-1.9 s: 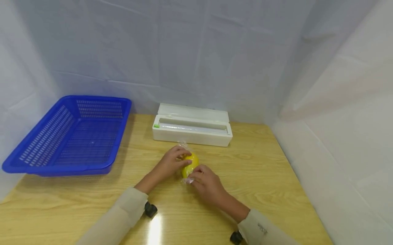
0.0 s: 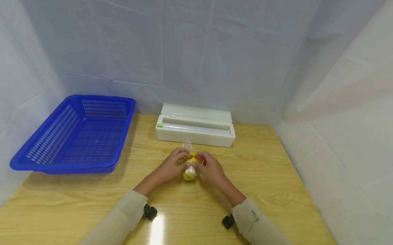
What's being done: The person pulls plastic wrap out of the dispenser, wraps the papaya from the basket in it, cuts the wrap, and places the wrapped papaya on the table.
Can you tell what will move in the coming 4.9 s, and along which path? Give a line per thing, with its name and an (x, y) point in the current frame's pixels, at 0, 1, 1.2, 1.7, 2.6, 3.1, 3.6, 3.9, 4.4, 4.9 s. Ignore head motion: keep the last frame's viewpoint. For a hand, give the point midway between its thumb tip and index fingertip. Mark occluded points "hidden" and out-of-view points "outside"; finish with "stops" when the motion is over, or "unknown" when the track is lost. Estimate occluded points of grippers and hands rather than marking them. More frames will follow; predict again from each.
left hand: (187, 159) (186, 152) (188, 152) (191, 150) (193, 153) (194, 155) (193, 153) stops
right hand: (189, 158) (194, 164) (193, 167) (192, 179) (193, 158) (194, 153) stops

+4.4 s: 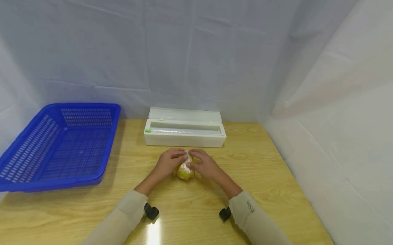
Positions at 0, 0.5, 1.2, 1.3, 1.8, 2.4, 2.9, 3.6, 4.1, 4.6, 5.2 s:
yellow papaya: (185, 168) (185, 169) (186, 168) (185, 169) (184, 168) (182, 168) (178, 165) (184, 163) stops
clear plastic wrap sheet: (186, 166) (186, 167) (187, 167) (186, 167) (185, 167) (182, 165) (177, 166) (183, 165) stops
left hand: (183, 154) (183, 154) (183, 154) (183, 154) (181, 153) (177, 152) (169, 154) (172, 156) (174, 157) (173, 155) (177, 161)

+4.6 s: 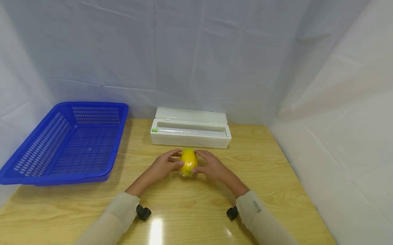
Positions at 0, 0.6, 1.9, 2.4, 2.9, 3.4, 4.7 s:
yellow papaya: (189, 162) (190, 165) (193, 165) (200, 165) stops
clear plastic wrap sheet: (189, 163) (190, 165) (193, 166) (199, 166) stops
left hand: (179, 155) (182, 161) (182, 158) (186, 155) (188, 157) stops

